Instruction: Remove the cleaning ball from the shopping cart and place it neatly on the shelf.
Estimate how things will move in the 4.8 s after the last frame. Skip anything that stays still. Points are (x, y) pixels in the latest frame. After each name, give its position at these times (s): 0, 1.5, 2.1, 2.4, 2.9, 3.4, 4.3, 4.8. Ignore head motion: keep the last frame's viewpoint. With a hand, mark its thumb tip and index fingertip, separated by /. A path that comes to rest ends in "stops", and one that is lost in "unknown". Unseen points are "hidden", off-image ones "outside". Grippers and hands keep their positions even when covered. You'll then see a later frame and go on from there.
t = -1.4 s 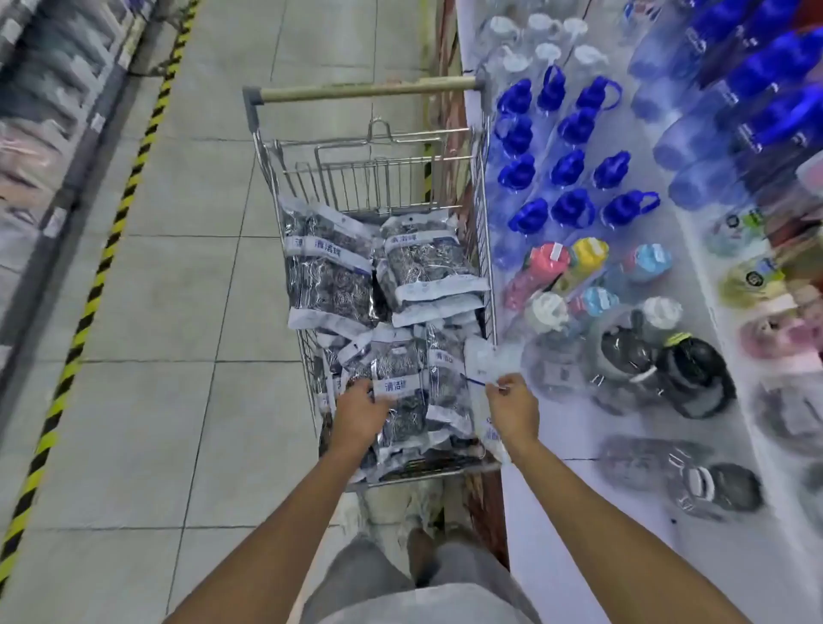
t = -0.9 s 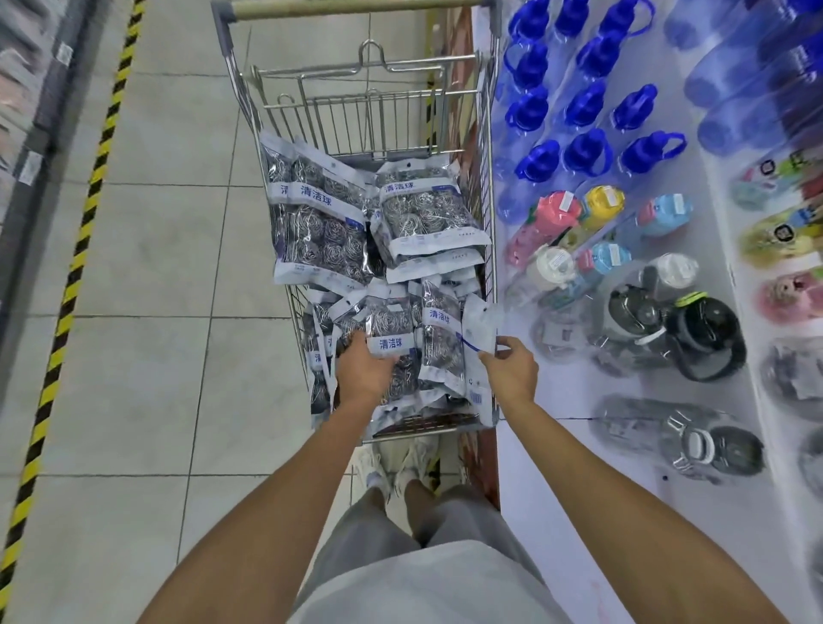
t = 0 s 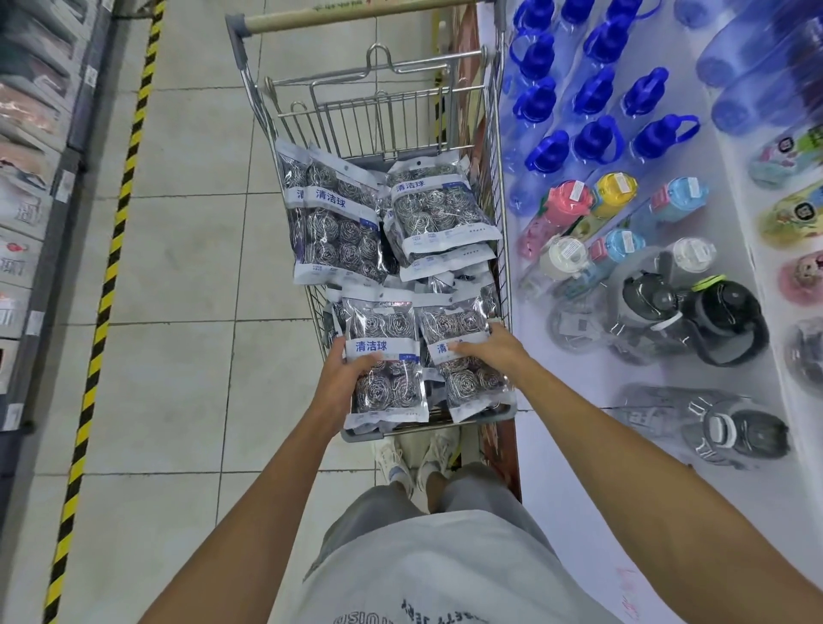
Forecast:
silver pack of steel scourers: (383, 355) (588, 570) (635, 523) (649, 511) (643, 496) stops
silver pack of steel scourers: (464, 354) outside (632, 614) (644, 597) (656, 584) stops
silver pack of steel scourers: hidden hidden hidden hidden hidden hidden (387, 380) (380, 354)
left hand: (382, 358)/(367, 342) (578, 572)/(586, 536) (614, 524)/(615, 500) (624, 502)/(636, 484) (630, 487)/(625, 456) (617, 489)/(617, 459) (367, 444)/(357, 425) (376, 356)/(355, 337)
right hand: (446, 344)/(478, 329) outside (644, 620)/outside (655, 603)/(653, 619) (661, 590)/(656, 607) outside/(683, 615) (484, 463)/(498, 434) (465, 348)/(478, 348)

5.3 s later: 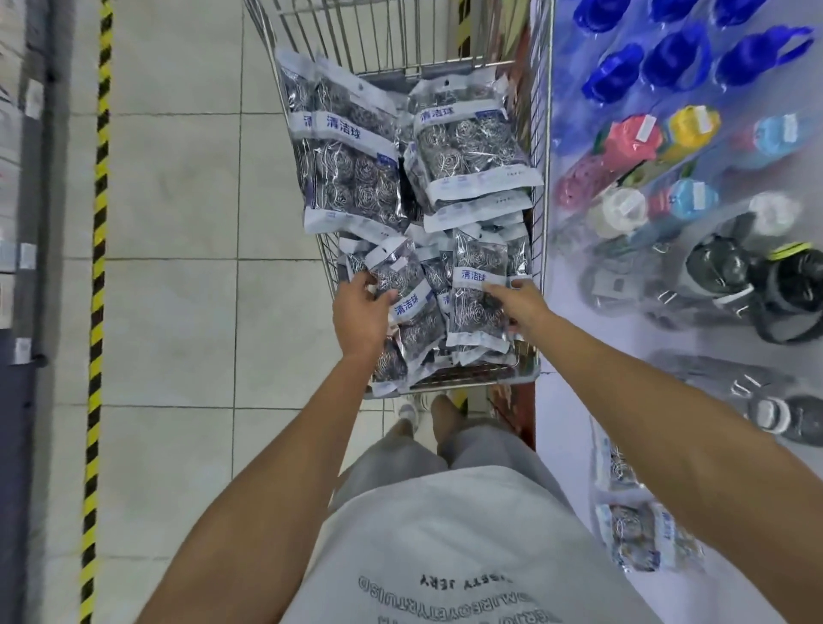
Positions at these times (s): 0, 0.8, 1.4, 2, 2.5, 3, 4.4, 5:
silver pack of steel scourers: (409, 305) (370, 314) (452, 448) outside outside outside (662, 605) (659, 602)
silver pack of steel scourers: (478, 287) (505, 347) (551, 534) outside outside outside outside outside
left hand: (396, 289)/(381, 285) (342, 275)/(338, 257) (461, 396)/(458, 359) outside outside outside/(654, 606) (660, 610)/(664, 585) outside
right hand: (485, 286)/(499, 292) (501, 348)/(520, 343) (559, 539)/(572, 536) outside outside outside outside outside

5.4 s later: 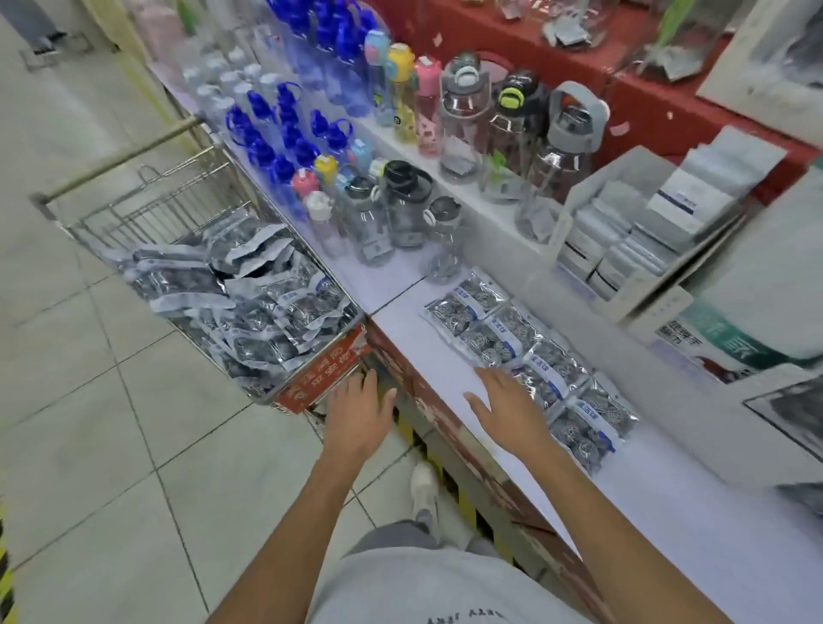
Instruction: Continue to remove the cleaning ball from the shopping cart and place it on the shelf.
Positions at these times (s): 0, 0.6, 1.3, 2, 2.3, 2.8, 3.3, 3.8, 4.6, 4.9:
silver pack of steel scourers: hidden hidden (213, 317) (217, 325) (209, 328) (199, 309) (235, 306) (346, 360) (549, 470) (590, 445)
silver pack of steel scourers: hidden (261, 290) (264, 277) (269, 291) (270, 295) (281, 288) (330, 313) (448, 417) (637, 574) (655, 527)
left hand: (391, 387)/(375, 377) (241, 392)/(230, 389) (238, 329)/(227, 338) (229, 339)/(213, 338) (219, 342)/(206, 341) (207, 327)/(199, 320) (249, 307)/(249, 310) (362, 356)/(363, 336) (557, 470)/(529, 444) (595, 446)/(562, 405)
right hand: (470, 394)/(479, 371) (318, 362)/(327, 342) (279, 288)/(290, 280) (263, 293)/(300, 298) (286, 300)/(299, 288) (289, 287)/(308, 293) (356, 316)/(357, 316) (461, 418)/(474, 423) (646, 570)/(652, 579) (661, 526)/(666, 535)

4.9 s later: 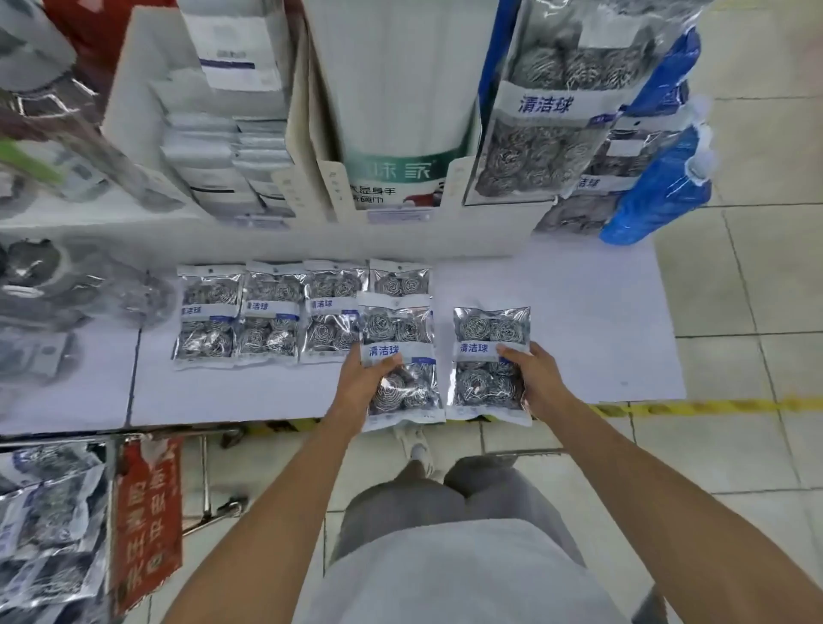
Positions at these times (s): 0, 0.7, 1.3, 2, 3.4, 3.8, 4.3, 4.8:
silver pack of steel scourers: (400, 359) (395, 309) (399, 304) stops
silver pack of steel scourers: (490, 362) (465, 306) stops
left hand: (406, 351)/(362, 333) (400, 304)/(361, 297) (402, 305)/(366, 287) (299, 393)/(273, 385) outside outside outside outside
right hand: (494, 352)/(503, 349) (467, 300)/(476, 303) (470, 304)/(495, 296) (392, 349)/(386, 323) outside outside outside/(2, 501) outside

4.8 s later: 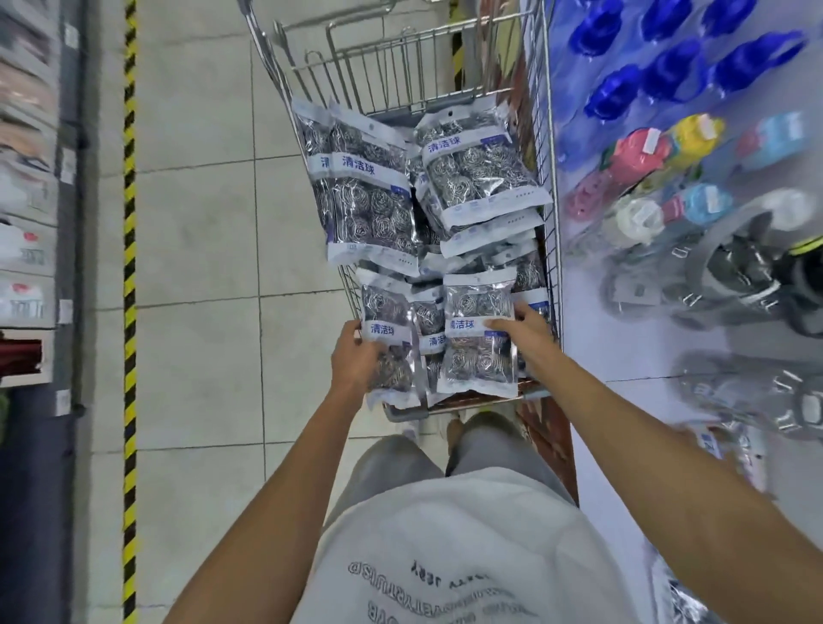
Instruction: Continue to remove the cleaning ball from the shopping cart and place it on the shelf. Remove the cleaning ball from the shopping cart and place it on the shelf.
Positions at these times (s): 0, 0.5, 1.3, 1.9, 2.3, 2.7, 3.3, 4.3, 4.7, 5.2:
silver pack of steel scourers: (388, 337) (413, 386) (644, 575) (724, 512) (728, 478) (722, 471) (721, 470) (722, 463) stops
silver pack of steel scourers: (478, 331) (547, 424) outside (720, 587) (730, 556) (728, 546) (737, 555) (730, 554) stops
left hand: (382, 352)/(375, 328) (419, 385)/(405, 344) (674, 606)/(648, 503) (752, 543)/(716, 464) (725, 487)/(725, 458) (734, 481)/(725, 437) (725, 478)/(728, 431) (496, 491)/(482, 455) (403, 418)/(390, 398) (395, 353)/(374, 334)
right hand: (486, 324)/(503, 309) (564, 430)/(573, 424) outside (725, 605)/(723, 613) (732, 567)/(738, 582) (740, 555)/(736, 568) (745, 578)/(770, 594) (592, 548)/(599, 514) (511, 446)/(524, 412) (480, 344)/(496, 329)

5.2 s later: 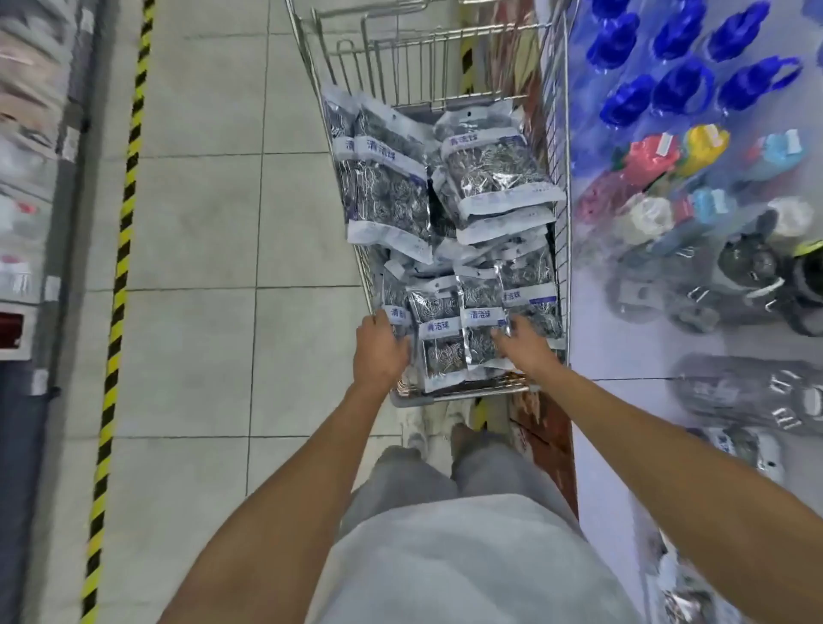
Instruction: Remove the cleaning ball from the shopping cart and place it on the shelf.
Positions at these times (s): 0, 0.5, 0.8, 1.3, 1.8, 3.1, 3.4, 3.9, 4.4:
silver pack of steel scourers: (396, 315) (405, 321) (399, 322) (395, 332) (474, 360) outside outside outside outside
silver pack of steel scourers: (484, 318) (477, 320) (476, 320) (504, 330) (588, 437) outside outside outside outside
left hand: (406, 335)/(385, 316) (418, 323)/(394, 317) (407, 323)/(395, 308) (385, 329)/(386, 321) (487, 387)/(471, 353) outside outside outside outside/(736, 606)
right hand: (491, 330)/(505, 318) (472, 314)/(496, 308) (470, 308)/(498, 309) (504, 323)/(540, 313) (601, 441)/(647, 448) outside outside outside outside

